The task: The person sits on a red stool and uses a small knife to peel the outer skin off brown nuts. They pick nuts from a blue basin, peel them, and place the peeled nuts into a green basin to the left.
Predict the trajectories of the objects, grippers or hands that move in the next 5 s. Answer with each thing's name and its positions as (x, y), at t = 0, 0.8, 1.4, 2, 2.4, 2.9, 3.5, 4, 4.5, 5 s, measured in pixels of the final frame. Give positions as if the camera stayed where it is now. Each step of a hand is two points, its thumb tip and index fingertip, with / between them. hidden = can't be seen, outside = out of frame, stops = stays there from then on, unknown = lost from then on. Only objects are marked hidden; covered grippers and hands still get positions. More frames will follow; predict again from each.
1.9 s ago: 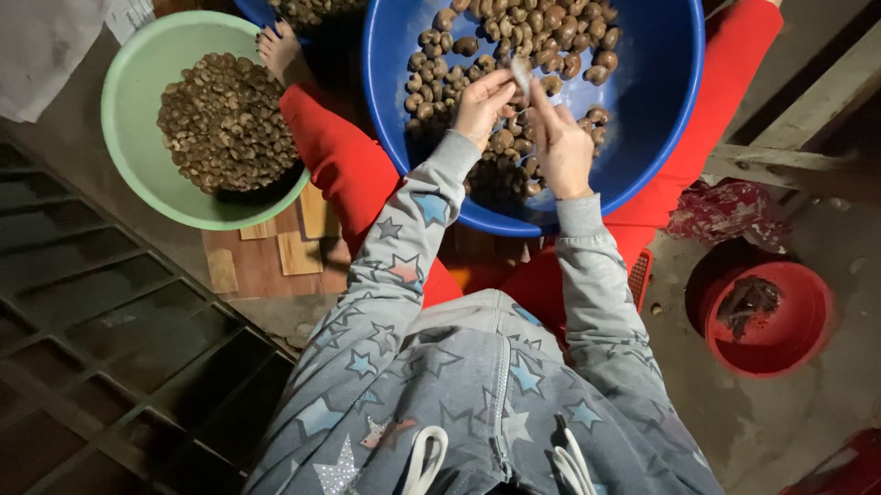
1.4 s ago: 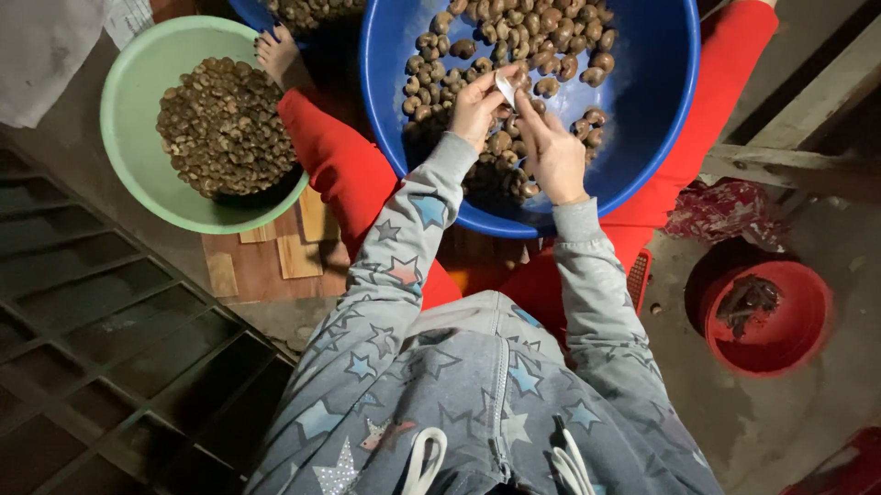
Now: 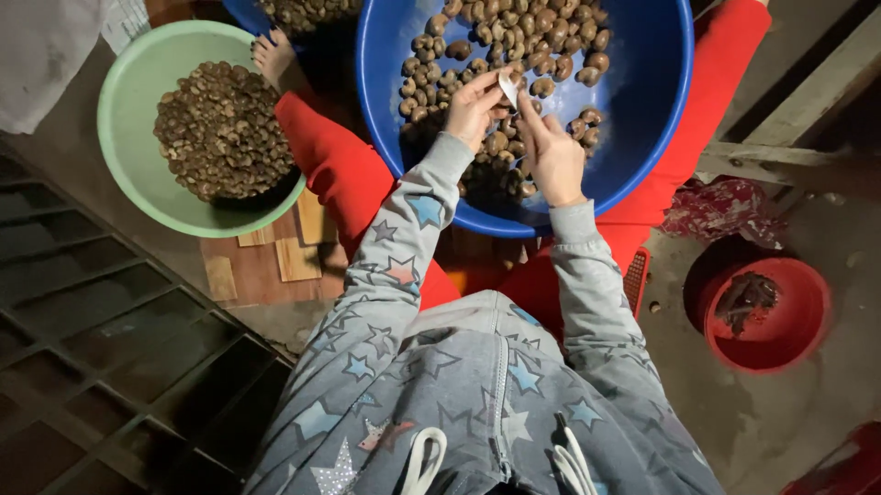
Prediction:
left hand: (504, 90)/(508, 66) (502, 91)/(507, 69) (502, 89)/(500, 64) (490, 87)/(497, 71) (494, 87)/(503, 66) (503, 90)/(509, 74) (500, 92)/(506, 78) (480, 78)/(499, 73) (490, 77)/(508, 78) (480, 76)/(500, 81)
right hand: (524, 124)/(522, 94) (527, 122)/(529, 91) (528, 122)/(526, 94) (523, 125)/(520, 93) (518, 128)/(515, 96) (542, 127)/(538, 85) (534, 122)/(533, 86) (517, 129)/(516, 97) (521, 121)/(525, 87) (522, 130)/(525, 95)

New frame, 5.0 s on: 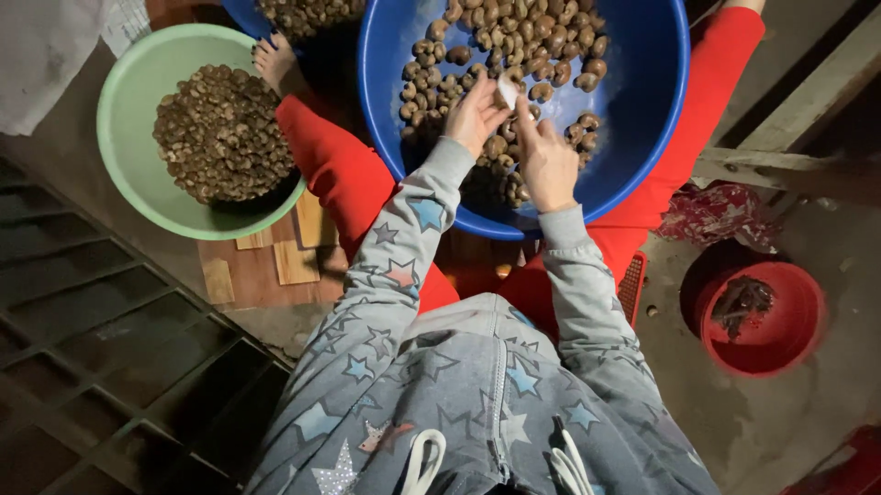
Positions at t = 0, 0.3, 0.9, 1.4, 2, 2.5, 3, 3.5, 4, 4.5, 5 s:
small knife with orange handle: (518, 113) (536, 115) (544, 126) (555, 121) (537, 126) (551, 118) (686, 237) (599, 176) (517, 120) (524, 125) (520, 127)
brown nut: (501, 96) (505, 95) (525, 101) (504, 100) (522, 100) (536, 112) hidden hidden hidden hidden hidden
left hand: (480, 78)/(500, 82) (490, 79)/(507, 81) (518, 106)/(524, 87) (500, 90)/(510, 82) (516, 104)/(521, 75) (528, 118)/(531, 105) (451, 56)/(466, 28) (491, 19)/(490, 5) (490, 108)/(493, 79) (505, 107)/(504, 81) (494, 98)/(496, 77)
right hand: (521, 132)/(525, 96) (537, 124)/(539, 100) (555, 112)/(542, 91) (567, 110)/(559, 83) (549, 115)/(533, 91) (554, 111)/(540, 113) (664, 231)/(676, 209) (683, 279)/(681, 273) (520, 114)/(524, 81) (525, 113)/(529, 81) (525, 118)/(513, 102)

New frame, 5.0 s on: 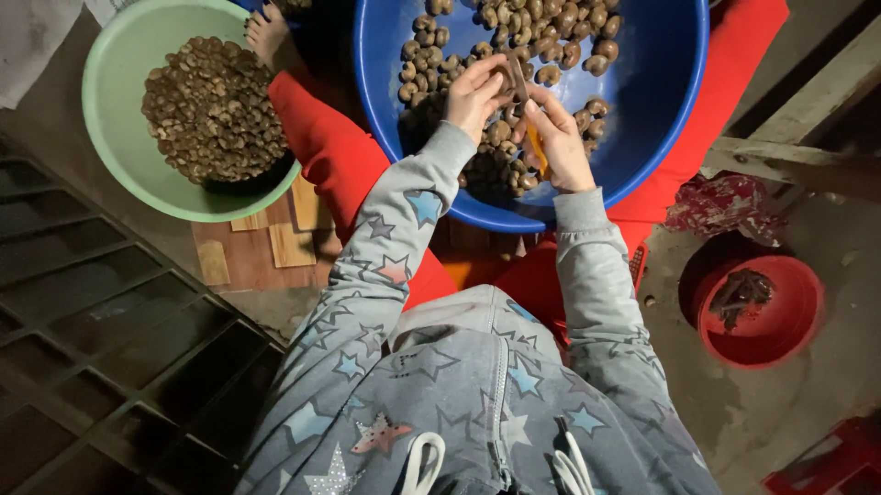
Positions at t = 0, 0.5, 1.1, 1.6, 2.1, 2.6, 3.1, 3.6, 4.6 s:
small knife with orange handle: (527, 113) (532, 111) (532, 110) (545, 103) (530, 110) (531, 109) (547, 102) (538, 106) (533, 106)
brown nut: (505, 81) (509, 82) (518, 77) (524, 78) (516, 81) (517, 80) (521, 74) (519, 74) (519, 83)
left hand: (500, 80)/(502, 56) (499, 77)/(504, 60) (514, 91)/(516, 59) (515, 90)/(523, 59) (510, 82)/(515, 60) (511, 80)/(517, 57) (505, 77)/(512, 64) (506, 81)/(513, 62) (519, 91)/(519, 67)
right hand: (533, 103)/(520, 85) (542, 99)/(527, 77) (540, 100)/(538, 64) (557, 91)/(540, 75) (536, 100)/(535, 66) (540, 96)/(535, 66) (558, 88)/(539, 78) (549, 92)/(542, 64) (536, 100)/(535, 69)

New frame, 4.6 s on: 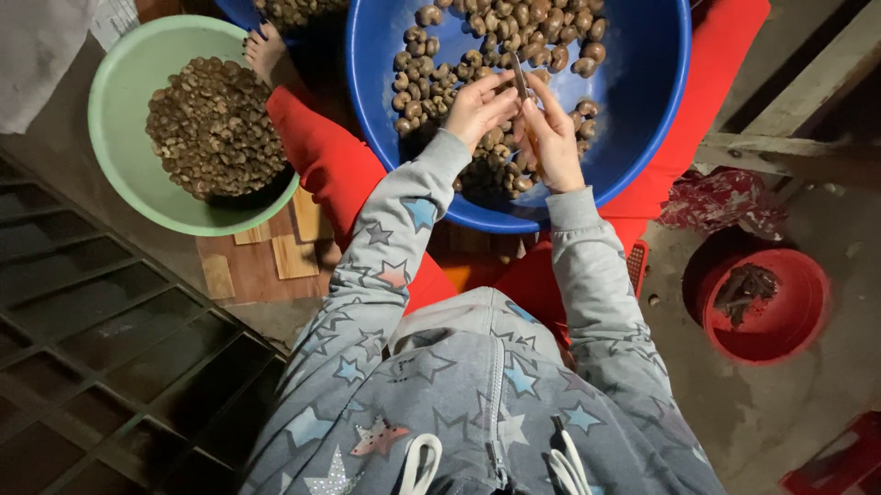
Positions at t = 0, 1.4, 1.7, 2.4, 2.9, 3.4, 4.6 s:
left hand: (512, 96)/(512, 73) (507, 91)/(510, 74) (499, 84)/(504, 76) (498, 82)/(503, 79) (499, 91)/(496, 99) (503, 89)/(509, 73) (486, 90)/(489, 74)
right hand: (529, 104)/(526, 73) (530, 102)/(524, 77) (534, 98)/(528, 73) (530, 100)/(519, 78) (505, 117)/(519, 101) (531, 99)/(518, 79) (503, 117)/(515, 76)

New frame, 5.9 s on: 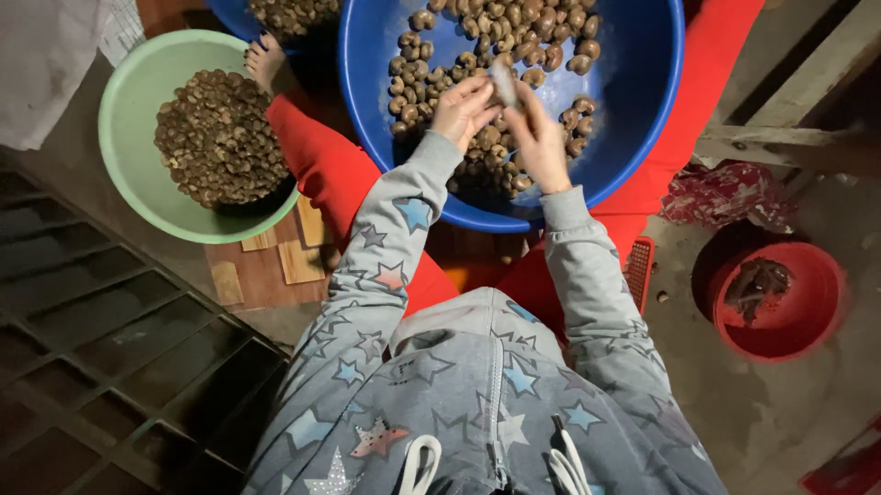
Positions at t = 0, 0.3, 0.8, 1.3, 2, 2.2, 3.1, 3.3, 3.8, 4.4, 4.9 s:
small knife with orange handle: (513, 109) (519, 104) (505, 117) (509, 119) (542, 112) (544, 110) (689, 162) (523, 111) (500, 105) (502, 104) (498, 111)
brown nut: (497, 88) (501, 87) (495, 83) (499, 83) (503, 85) (519, 102) hidden hidden hidden hidden hidden
left hand: (489, 91)/(493, 76) (494, 90)/(499, 77) (483, 89)/(488, 70) (485, 91)/(494, 75) (492, 86)/(494, 74) (508, 100)/(509, 91) (473, 61)/(483, 55) (467, 74)/(480, 62) (475, 77)/(484, 66) (485, 88)/(493, 58) (471, 74)/(488, 60)
right hand: (508, 115)/(515, 82) (514, 112)/(521, 77) (499, 126)/(514, 79) (500, 124)/(517, 74) (548, 90)/(528, 71) (523, 104)/(525, 103) (696, 159)/(686, 130) (531, 95)/(515, 99) (507, 91)/(493, 67) (509, 93)/(503, 66) (500, 99)/(489, 89)

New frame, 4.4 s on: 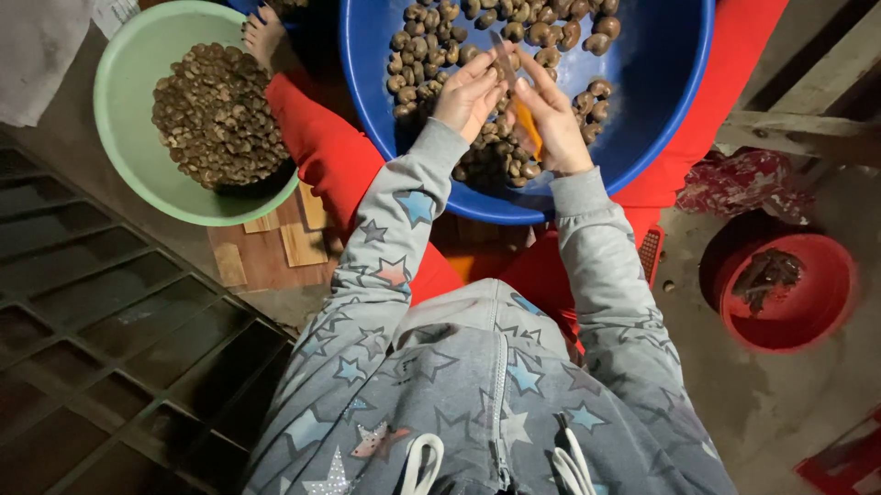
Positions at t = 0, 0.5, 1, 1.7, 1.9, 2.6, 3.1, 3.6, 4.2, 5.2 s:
small knife with orange handle: (515, 94) (510, 101) (522, 92) (527, 91) (519, 103) (522, 95) (528, 92) (522, 96) (495, 94) (489, 96)
left hand: (496, 76)/(506, 43) (482, 60)/(501, 45) (496, 76)/(498, 55) (502, 85)/(501, 54) (502, 88)/(502, 53) (493, 74)/(495, 57) (506, 78)/(516, 49) (493, 66)/(509, 53) (471, 62)/(488, 47) (474, 67)/(486, 46)
right hand: (523, 83)/(517, 52) (513, 89)/(501, 78) (530, 82)/(525, 47) (536, 77)/(518, 87) (521, 87)/(516, 60) (529, 86)/(513, 64) (539, 80)/(519, 70) (531, 83)/(518, 56) (505, 113)/(496, 66) (493, 107)/(488, 69)

